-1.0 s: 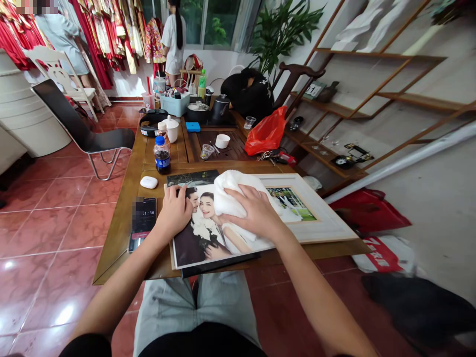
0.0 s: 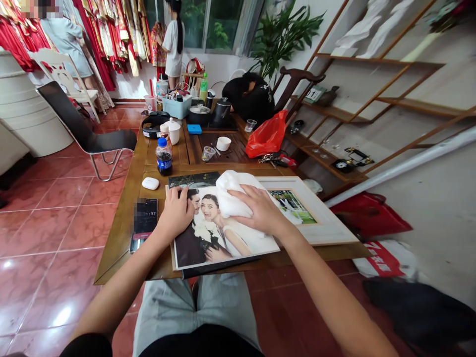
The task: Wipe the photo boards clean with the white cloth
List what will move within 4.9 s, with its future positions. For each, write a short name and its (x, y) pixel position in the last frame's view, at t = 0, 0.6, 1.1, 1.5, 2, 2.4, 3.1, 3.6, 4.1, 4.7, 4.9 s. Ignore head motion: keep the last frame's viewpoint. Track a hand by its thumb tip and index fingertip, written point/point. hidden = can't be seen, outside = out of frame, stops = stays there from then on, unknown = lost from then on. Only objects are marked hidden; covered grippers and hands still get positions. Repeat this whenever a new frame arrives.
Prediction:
white cloth: (244, 200) (226, 207) (241, 213) (227, 221) (246, 223) (211, 245) (262, 236) (222, 228) (251, 222) (224, 209) (225, 208)
right hand: (229, 215)/(225, 193) (212, 232)/(205, 205) (224, 234)/(220, 208) (210, 257)/(204, 222) (232, 254)/(224, 224) (194, 302)/(183, 254) (247, 257)/(241, 230) (207, 262)/(200, 229) (230, 240)/(229, 214) (206, 235)/(202, 207) (206, 233)/(202, 206)

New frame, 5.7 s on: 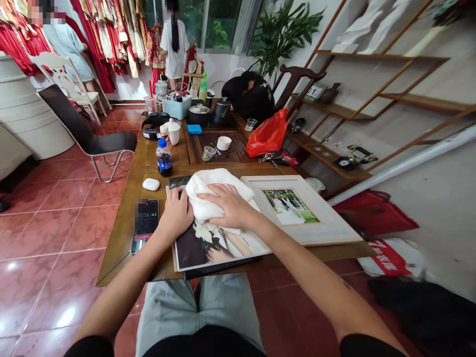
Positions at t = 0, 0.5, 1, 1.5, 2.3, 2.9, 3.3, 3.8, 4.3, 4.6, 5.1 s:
white cloth: (219, 197) (241, 196) (225, 206) (244, 206) (237, 216) (242, 230) (218, 245) (265, 241) (250, 207) (245, 200) (235, 199)
right hand: (206, 220)/(196, 197) (228, 210)/(223, 189) (212, 232)/(204, 205) (228, 224)/(225, 200) (221, 246)/(214, 216) (225, 265)/(216, 234) (201, 302)/(192, 256) (245, 271)/(237, 239) (233, 223)/(232, 199) (228, 210)/(227, 188) (219, 217)/(215, 193)

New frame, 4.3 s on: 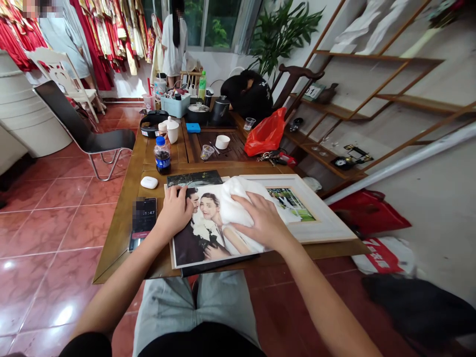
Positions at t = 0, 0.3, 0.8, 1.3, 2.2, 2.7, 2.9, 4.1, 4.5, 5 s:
white cloth: (248, 205) (243, 198) (233, 197) (244, 222) (220, 197) (222, 201) (224, 212) (222, 236) (259, 234) (244, 200)
right hand: (230, 221)/(230, 197) (226, 208)/(225, 186) (217, 216)/(214, 192) (231, 252)/(221, 222) (204, 219)/(198, 193) (205, 226)/(199, 200) (209, 246)/(200, 216) (209, 283)/(200, 245) (242, 261)/(234, 232) (227, 216)/(227, 193)

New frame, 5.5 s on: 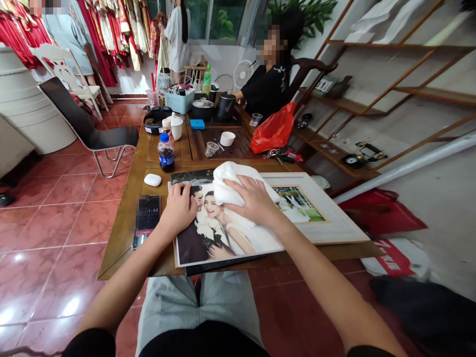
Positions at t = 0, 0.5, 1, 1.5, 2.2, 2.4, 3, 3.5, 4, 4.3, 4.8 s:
white cloth: (239, 188) (246, 203) (249, 222) (234, 211) (222, 194) (224, 197) (225, 230) (227, 235) (267, 231) (228, 239) (238, 240)
right hand: (223, 202)/(222, 182) (229, 228)/(226, 202) (231, 253)/(224, 223) (215, 245)/(210, 213) (207, 216)/(200, 191) (211, 224)/(203, 199) (214, 278)/(202, 241) (215, 282)/(205, 244) (250, 257)/(244, 230) (213, 287)/(204, 248) (220, 280)/(212, 244)

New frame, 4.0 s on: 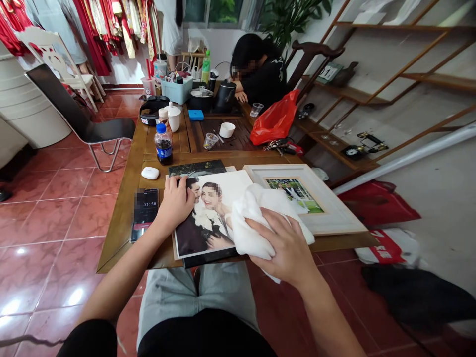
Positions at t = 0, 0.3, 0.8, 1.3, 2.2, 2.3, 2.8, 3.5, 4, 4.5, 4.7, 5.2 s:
white cloth: (266, 223) (227, 232) (236, 232) (264, 219) (229, 186) (231, 186) (245, 210) (291, 206) (292, 205) (302, 184) (303, 176) (288, 182)
white photo board with couple close-up portrait: (222, 210) (222, 210) (222, 210) (222, 210) (222, 210) (222, 210) (222, 210) (222, 210) (222, 210) (246, 207) (246, 208) (268, 209)
left hand: (188, 189)/(188, 177) (188, 189)/(189, 177) (188, 190)/(190, 177) (189, 190)/(189, 178) (189, 190)/(190, 177) (189, 190)/(190, 177) (188, 190)/(188, 178) (189, 190)/(188, 177) (188, 188)/(189, 176) (187, 212)/(178, 194) (186, 214)/(172, 197) (193, 210)/(182, 201)
right hand: (249, 249)/(243, 222) (212, 278)/(203, 241) (218, 272)/(210, 237) (244, 240)/(240, 215) (211, 202)/(208, 180) (211, 203)/(208, 181) (228, 239)/(220, 211) (271, 207)/(274, 193) (269, 206)/(270, 192) (283, 194)/(293, 177) (285, 187)/(293, 168) (282, 191)/(285, 174)

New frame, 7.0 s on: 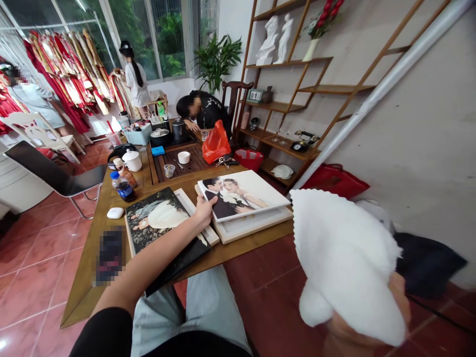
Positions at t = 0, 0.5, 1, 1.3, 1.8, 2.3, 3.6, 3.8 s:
white cloth: (348, 266) (342, 265) (335, 268) (327, 269) (314, 268) (254, 249) (171, 249) (186, 243)
white photo board with couple close-up portrait: (239, 193) (240, 196) (237, 199) (235, 201) (231, 204) (222, 205) stops
left hand: (219, 195)/(208, 193) (221, 196)/(211, 194) (226, 203)/(216, 202) (227, 206)/(209, 204) (229, 203)/(215, 201) (171, 214)/(169, 205) (164, 222)/(167, 208) (165, 222)/(167, 208)
right hand: (347, 282)/(344, 273) (337, 284)/(334, 284) (335, 295)/(338, 292) (331, 306)/(335, 294) (319, 295)/(319, 287) (257, 277)/(251, 251) (164, 300)/(152, 269) (177, 281)/(168, 255)

